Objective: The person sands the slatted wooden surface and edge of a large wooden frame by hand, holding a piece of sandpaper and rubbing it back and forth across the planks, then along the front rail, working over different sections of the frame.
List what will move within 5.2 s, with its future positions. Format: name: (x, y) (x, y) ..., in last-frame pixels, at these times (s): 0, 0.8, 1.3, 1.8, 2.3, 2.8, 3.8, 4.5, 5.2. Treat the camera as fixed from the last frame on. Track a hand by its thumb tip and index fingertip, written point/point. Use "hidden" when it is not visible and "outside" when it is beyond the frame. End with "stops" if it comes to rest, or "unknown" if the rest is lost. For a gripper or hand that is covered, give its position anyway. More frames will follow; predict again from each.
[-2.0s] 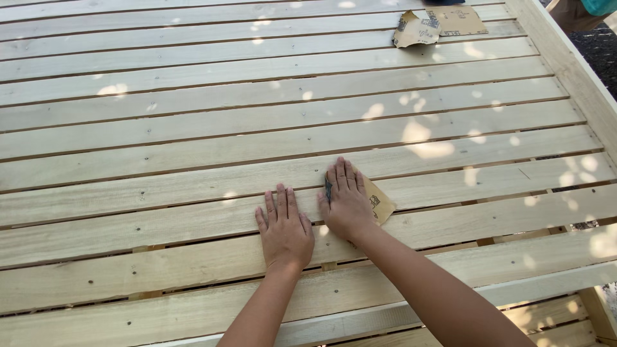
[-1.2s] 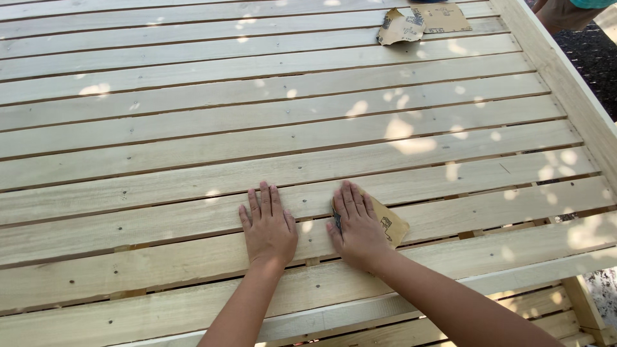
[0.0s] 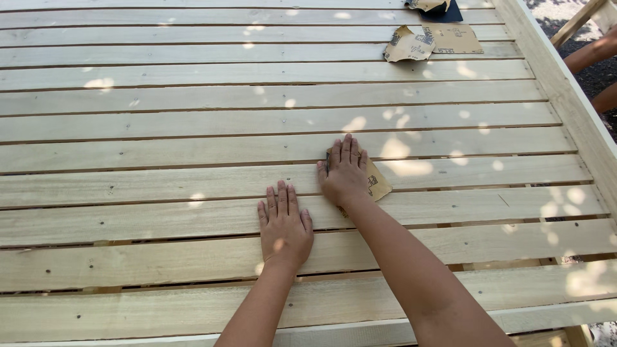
folded tan sandpaper with dark grit: (369, 178) (379, 180) (389, 212) (402, 245) (383, 170) (353, 214) (327, 163) (325, 168) (337, 199)
left hand: (304, 211)/(288, 184) (303, 211)/(287, 184) (303, 214)/(286, 189) (302, 212)/(286, 186) (303, 213)/(287, 186) (261, 198)/(246, 173) (263, 197)/(249, 171) (267, 199)/(253, 173) (269, 201)/(255, 176)
right hand: (320, 163)/(340, 139) (328, 167)/(348, 141) (334, 208)/(346, 176) (347, 247)/(358, 211) (333, 153)/(352, 130) (295, 215)/(306, 181) (277, 149)/(298, 125) (274, 163)/(291, 136) (282, 193)/(300, 164)

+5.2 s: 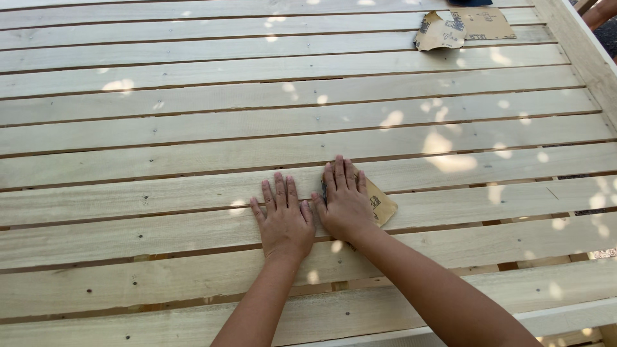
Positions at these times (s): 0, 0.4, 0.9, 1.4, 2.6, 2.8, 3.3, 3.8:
folded tan sandpaper with dark grit: (373, 200) (381, 213) (374, 194) (400, 269) (372, 172) (382, 214) (371, 184) (399, 271)
right hand: (316, 195)/(332, 164) (324, 212)/(338, 179) (316, 186)/(337, 156) (334, 285)/(341, 240) (321, 149)/(345, 126) (325, 207)/(343, 175) (315, 173)/(334, 144) (334, 281)/(344, 237)

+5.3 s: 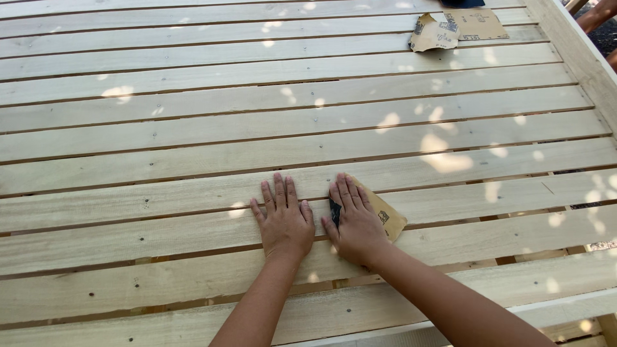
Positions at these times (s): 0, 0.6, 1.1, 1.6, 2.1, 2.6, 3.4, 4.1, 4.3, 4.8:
folded tan sandpaper with dark grit: (379, 213) (361, 152) (391, 250) (375, 183) (382, 189) (416, 260) (406, 227) (391, 177) (412, 242) (382, 147)
left hand: (304, 203)/(286, 177) (302, 204)/(285, 179) (304, 205)/(286, 179) (304, 203)/(286, 178) (303, 207)/(285, 181) (306, 200)/(288, 176) (322, 199)/(303, 174) (324, 201)/(304, 176) stops
right hand: (323, 217)/(335, 182) (308, 142)/(325, 117) (330, 256)/(339, 214) (321, 176)/(338, 147) (325, 184)/(341, 153) (355, 263)/(363, 223) (349, 232)/(358, 196) (338, 172)/(352, 143) (356, 250)/(362, 211) (330, 137)/(345, 112)

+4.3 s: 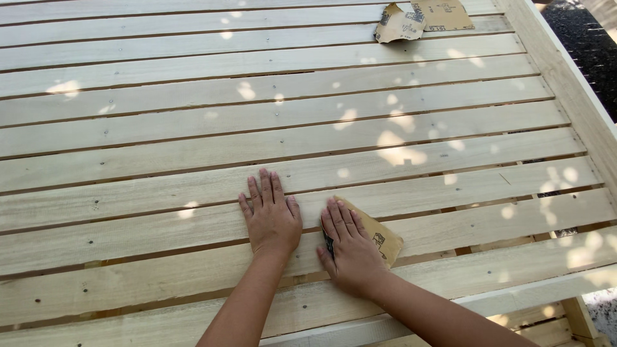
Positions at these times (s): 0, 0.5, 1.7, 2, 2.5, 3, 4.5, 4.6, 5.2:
folded tan sandpaper with dark grit: (375, 237) (350, 142) (371, 204) (377, 220) (359, 161) (363, 181) (407, 245) (400, 221) (399, 212)
right hand: (321, 246)/(327, 207) (298, 133)/(313, 108) (317, 209)/(327, 174) (320, 227)/(331, 190) (309, 158)/(322, 128) (309, 181)/(322, 149) (348, 254)/(354, 213) (343, 225)/(351, 187) (345, 217)/(353, 181)

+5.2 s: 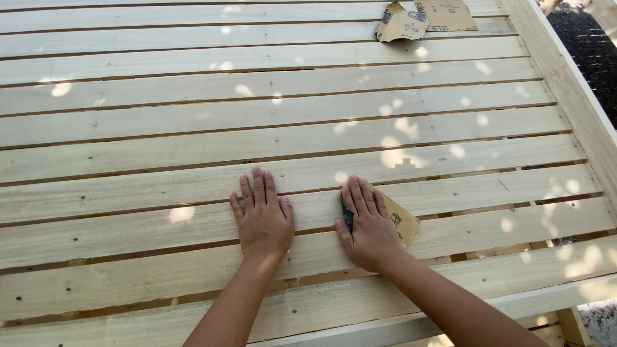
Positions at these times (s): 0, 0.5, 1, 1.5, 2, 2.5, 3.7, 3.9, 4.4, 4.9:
folded tan sandpaper with dark grit: (392, 218) (371, 142) (391, 247) (350, 135) (399, 202) (411, 201) (411, 214) (387, 145) (415, 226) (389, 125)
left hand: (283, 200)/(264, 173) (283, 203)/(263, 177) (284, 199)/(265, 173) (285, 199)/(265, 172) (284, 201)/(265, 175) (331, 192)/(312, 165) (338, 188)/(318, 162) stops
right hand: (338, 221)/(348, 185) (317, 132)/(333, 107) (332, 255)/(342, 214) (297, 126)/(312, 100) (343, 202)/(354, 167) (355, 198)/(366, 166) (355, 218)/(363, 182) (335, 138)/(350, 110) (358, 233)/(367, 195) (342, 114)/(358, 91)

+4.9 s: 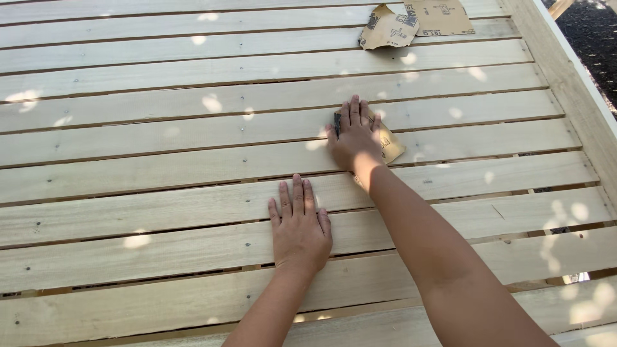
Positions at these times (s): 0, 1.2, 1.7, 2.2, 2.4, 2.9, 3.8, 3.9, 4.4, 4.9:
folded tan sandpaper with dark grit: (381, 139) (394, 196) (410, 202) (418, 221) (441, 273) (419, 141) (428, 157) (433, 179) (433, 221) (442, 251)
left hand: (322, 212)/(303, 182) (322, 205)/(304, 176) (326, 210)/(306, 180) (323, 203)/(302, 174) (335, 205)/(312, 177) (364, 202)/(341, 172) stops
right hand: (329, 128)/(348, 102) (339, 198)/(351, 166) (346, 197)/(360, 163) (359, 222)/(372, 186) (373, 280)/(382, 235) (365, 125)/(383, 99) (379, 133)/(396, 110) (376, 161)/(388, 132) (370, 215)/(385, 177) (380, 251)/(383, 212)

